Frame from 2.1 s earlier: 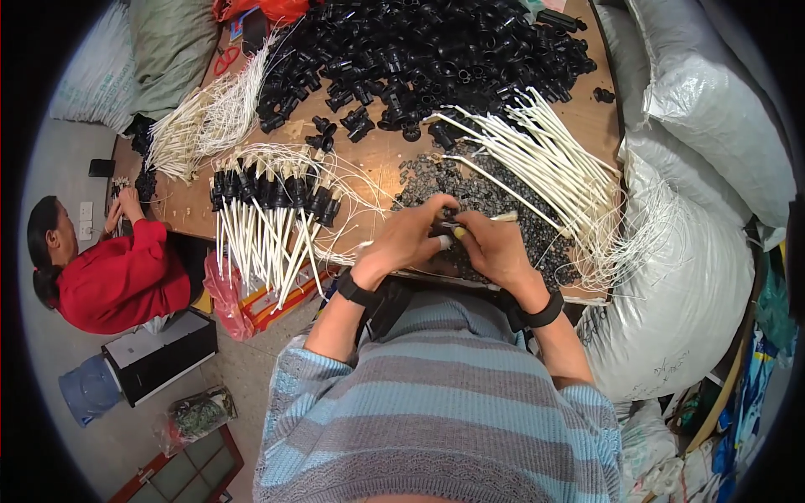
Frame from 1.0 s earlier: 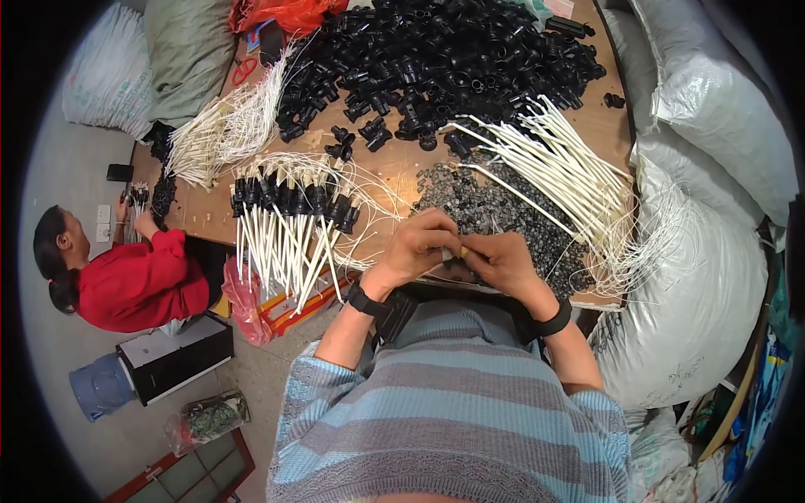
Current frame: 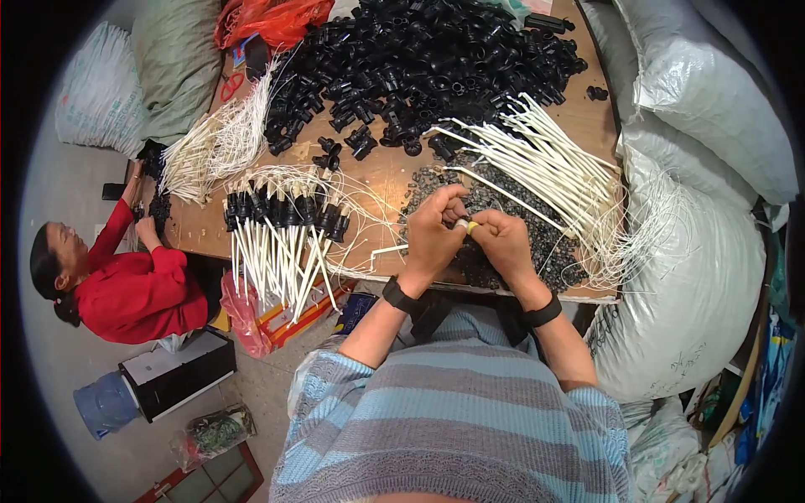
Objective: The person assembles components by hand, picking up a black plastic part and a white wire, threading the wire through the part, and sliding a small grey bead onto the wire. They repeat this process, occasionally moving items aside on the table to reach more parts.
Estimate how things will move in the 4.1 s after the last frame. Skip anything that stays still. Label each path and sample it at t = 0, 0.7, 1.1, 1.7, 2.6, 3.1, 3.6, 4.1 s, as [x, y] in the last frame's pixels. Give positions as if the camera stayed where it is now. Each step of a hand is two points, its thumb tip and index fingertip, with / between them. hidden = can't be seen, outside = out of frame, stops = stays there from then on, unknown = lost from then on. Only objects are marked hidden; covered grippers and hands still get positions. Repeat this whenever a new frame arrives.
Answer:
white tube with wire: [398, 248] [392, 247] [383, 248] [359, 231] [303, 242] hidden hidden hidden
black plastic fitting: [454, 223] [471, 236] [462, 236] [392, 217] hidden hidden hidden hidden
white tube with wire: [513, 197] [513, 197] [513, 197] [513, 197] [513, 197] [481, 179] [470, 199] [435, 234]
black plastic fitting: [362, 146] [362, 146] [362, 146] [362, 146] [362, 146] [395, 172] [404, 187] hidden
left hand: [461, 219]/[464, 194] [457, 239]/[470, 218] [452, 241]/[465, 221] [387, 225]/[390, 211] [347, 190]/[344, 168] [383, 177]/[394, 158] [408, 201]/[411, 184] [451, 239]/[470, 215]
right hand: [472, 226]/[471, 224] [487, 224]/[480, 218] [475, 239]/[472, 223] [449, 231]/[447, 219] [478, 231]/[477, 218] [524, 201]/[524, 192] [501, 235]/[494, 219] [495, 226]/[490, 197]

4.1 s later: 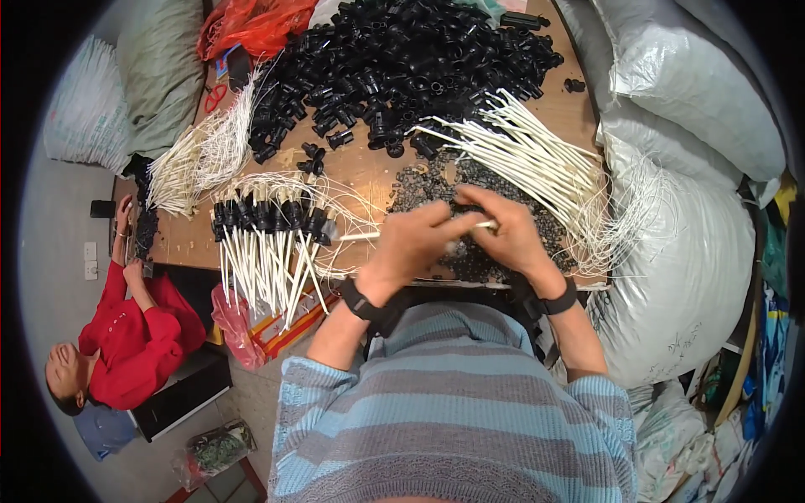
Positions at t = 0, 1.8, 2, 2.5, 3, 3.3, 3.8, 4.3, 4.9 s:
white tube with wire: [421, 231] [398, 236] [394, 242] [364, 260] [356, 257] [366, 255] [361, 269] [348, 273] [364, 262]
black plastic fitting: hidden [427, 225] [436, 232] [430, 235] [428, 251] [435, 248] [432, 243] [428, 256] [432, 251]
left hand: [438, 235]/[454, 210] [410, 237]/[423, 217] [418, 240]/[432, 221] [433, 243]/[438, 214] [423, 256]/[431, 223] [429, 260]/[437, 234] [430, 247]/[435, 227] [416, 245]/[421, 226] [433, 266]/[434, 232]
right hand: [480, 219]/[473, 191] [464, 229]/[457, 219] [460, 233]/[455, 227] [454, 241]/[445, 227] [449, 244]/[446, 238] [454, 241]/[452, 237] [454, 251]/[454, 244] [449, 251]/[449, 250] [448, 258]/[450, 251]

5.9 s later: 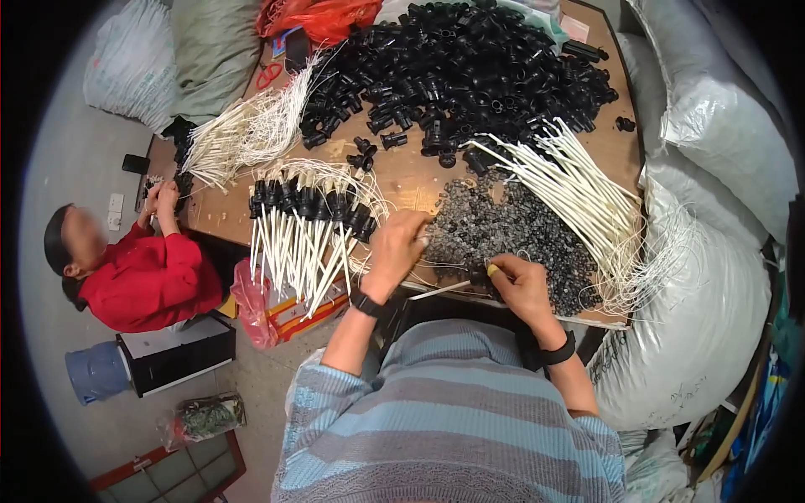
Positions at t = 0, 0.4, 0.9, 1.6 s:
white tube with wire: [450, 288] [456, 282] [429, 240] [414, 244]
black plastic fitting: [478, 277] [490, 275] [486, 268] [480, 257]
left hand: [420, 232]/[423, 218] [410, 218]/[413, 198] [497, 253]/[515, 240] [479, 242]/[486, 232]
right hand: [493, 270]/[491, 264] [501, 264]/[500, 261] [499, 241]/[494, 236] [495, 246]/[495, 243]

